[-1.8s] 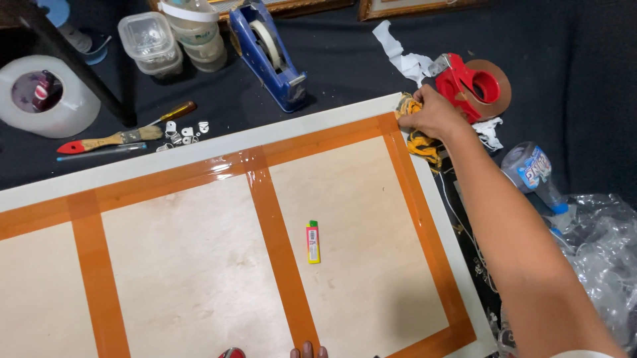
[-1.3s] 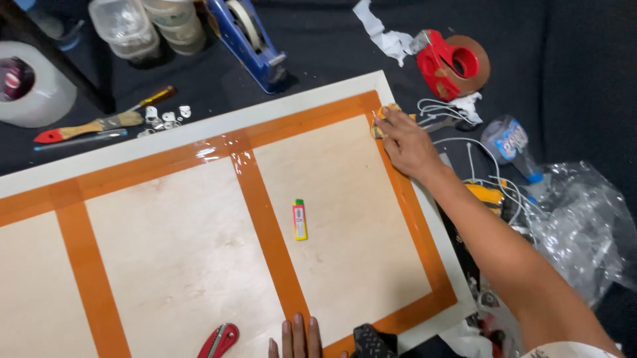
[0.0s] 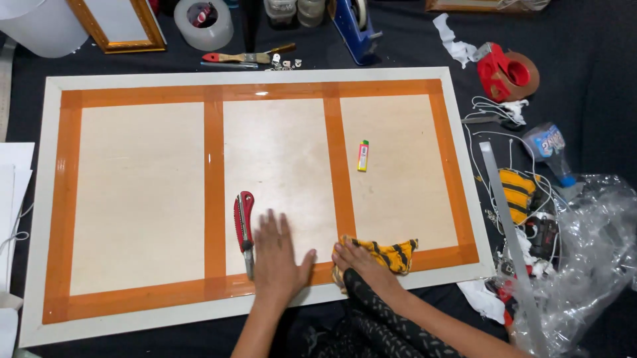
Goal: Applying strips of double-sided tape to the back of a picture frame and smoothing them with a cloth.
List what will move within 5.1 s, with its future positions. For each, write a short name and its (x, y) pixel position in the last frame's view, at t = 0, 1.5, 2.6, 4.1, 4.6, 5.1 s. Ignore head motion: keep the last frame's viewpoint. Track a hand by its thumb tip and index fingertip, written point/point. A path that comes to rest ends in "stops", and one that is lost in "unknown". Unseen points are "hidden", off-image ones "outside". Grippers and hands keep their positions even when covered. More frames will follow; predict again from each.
yellow and black striped cloth: (378, 258) (347, 120) (282, 108) (245, 252) (216, 261) (107, 289)
left hand: (314, 250)/(280, 216) (321, 249)/(307, 224) (172, 291)/(162, 276) (124, 311)/(51, 311) (115, 314)/(42, 317) (97, 324)/(38, 326)
right hand: (342, 281)/(331, 256) (342, 102)/(341, 93) (247, 109)/(239, 96) (254, 304)/(226, 280) (241, 280)/(219, 265) (117, 323)/(101, 300)

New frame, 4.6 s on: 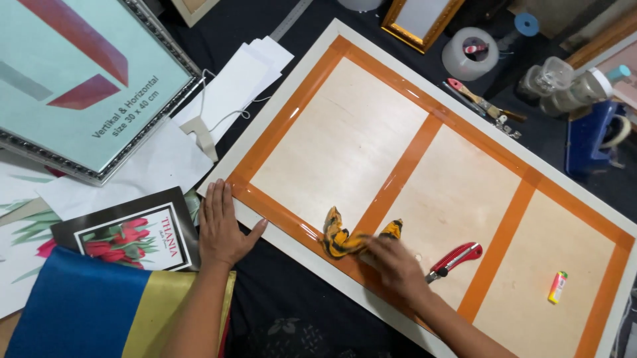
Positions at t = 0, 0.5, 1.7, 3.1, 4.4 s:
yellow and black striped cloth: (356, 239) (267, 195) (250, 171) (345, 35) (332, 35)
left hand: (263, 219)/(223, 182) (243, 215)/(214, 186) stops
right hand: (364, 268)/(360, 244) (258, 226)/(256, 199) (255, 173)/(249, 159) (350, 58)/(334, 40) (340, 51)/(335, 33)

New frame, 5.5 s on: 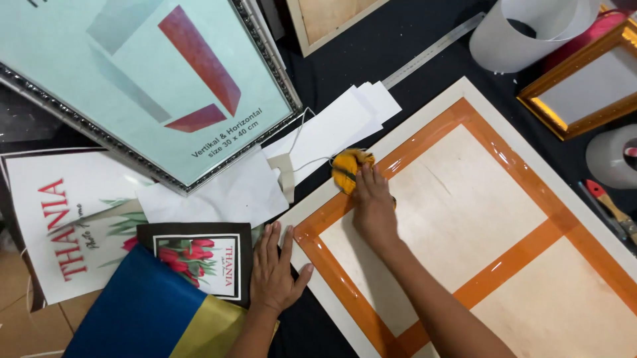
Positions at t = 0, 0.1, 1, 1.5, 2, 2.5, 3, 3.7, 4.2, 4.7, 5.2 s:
yellow and black striped cloth: (350, 169) (314, 200) (382, 333) (414, 311) (435, 263) (533, 182) outside outside outside outside outside
red utility knife: outside outside outside outside outside outside outside outside (461, 353) outside outside
left hand: (310, 262)/(289, 227) (309, 263)/(289, 228) (310, 262)/(297, 226) (324, 246)/(293, 230) (393, 251)/(384, 251) (437, 277)/(416, 236) (475, 319)/(453, 262) outside/(476, 353) outside/(436, 327) outside/(472, 352) outside
right hand: (349, 205)/(346, 187) (316, 232)/(311, 221) outside/(398, 332) (432, 329)/(427, 301) (449, 275)/(447, 251) (527, 213)/(539, 190) outside/(627, 348) outside outside outside outside

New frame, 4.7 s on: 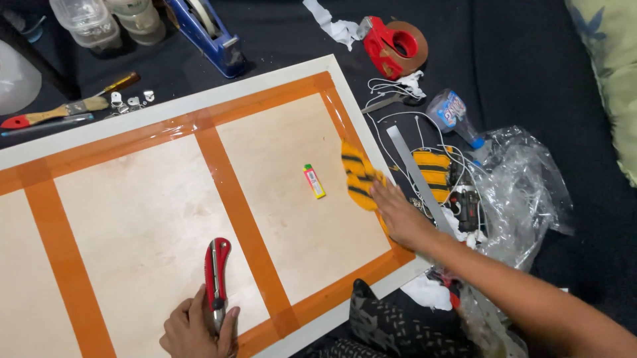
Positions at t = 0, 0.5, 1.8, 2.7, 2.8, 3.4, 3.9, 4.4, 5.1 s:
yellow and black striped cloth: (362, 179) (406, 257) (436, 238) stops
large white picture frame with taped back: (159, 257) (159, 257) (159, 257) (159, 257) (159, 257) (159, 257) (159, 257) (150, 255) (120, 148)
red utility knife: (217, 281) (228, 299) (349, 100) (393, 113) stops
left hand: (236, 308)/(202, 288) (232, 330)/(222, 310) (298, 264)/(245, 223) (302, 265)/(247, 223) (303, 265)/(247, 223) (310, 274)/(252, 239) (275, 347)/(276, 348) outside outside
right hand: (382, 210)/(371, 187) (419, 263)/(415, 261) (351, 107)/(348, 96) (372, 98)/(370, 80) (354, 93)/(347, 78) (324, 129)/(333, 131) (369, 173)/(364, 165) (391, 234)/(394, 218) (361, 263)/(364, 233)

